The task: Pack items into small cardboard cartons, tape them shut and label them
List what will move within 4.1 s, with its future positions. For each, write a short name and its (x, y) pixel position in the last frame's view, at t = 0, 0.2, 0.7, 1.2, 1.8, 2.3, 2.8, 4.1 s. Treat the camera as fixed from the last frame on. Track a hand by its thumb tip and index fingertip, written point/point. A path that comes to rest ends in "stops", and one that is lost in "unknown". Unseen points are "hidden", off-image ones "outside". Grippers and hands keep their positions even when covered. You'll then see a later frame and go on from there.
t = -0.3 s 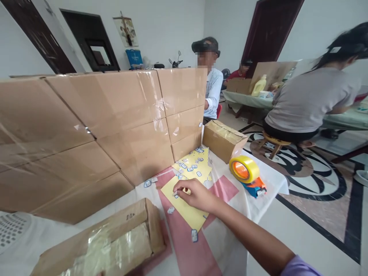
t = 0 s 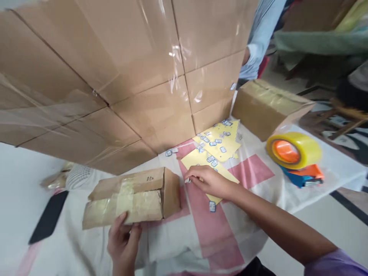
small white label sticker: (187, 180) (184, 185) (175, 193) (172, 188) (171, 189) stops
right hand: (192, 176)/(185, 182) (188, 184)/(177, 183) (176, 191)/(169, 195) (174, 186)/(176, 183) (174, 214)/(168, 186) (176, 223)/(169, 186) (180, 212)/(168, 190) (181, 211)/(169, 191)

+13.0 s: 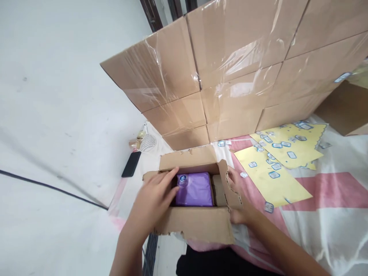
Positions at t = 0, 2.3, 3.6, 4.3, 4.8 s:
small carton with torn corrugated flaps: (193, 193) (194, 184) (199, 193) stops
orange and blue dispenser with yellow tape roll: hidden outside outside (295, 257) outside
left hand: (172, 189)/(174, 171) (216, 202)/(212, 184) outside/(323, 263) outside outside

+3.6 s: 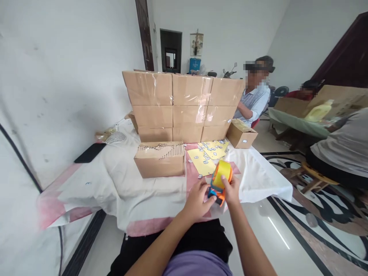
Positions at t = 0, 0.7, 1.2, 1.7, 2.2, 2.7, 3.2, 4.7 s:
orange and blue dispenser with yellow tape roll: (220, 182) (202, 179) (226, 182) (253, 186) (231, 163) (225, 161) stops
strip of clear tape: hidden hidden hidden hidden (140, 168) (151, 167) (164, 166) (160, 152)
left hand: (214, 197)/(214, 187) (199, 189)/(199, 198) (200, 215)/(200, 225) (133, 179)/(134, 177) (147, 171)/(145, 160) (153, 179)/(147, 161) unknown
right hand: (221, 173)/(220, 176) (211, 169)/(208, 183) unknown

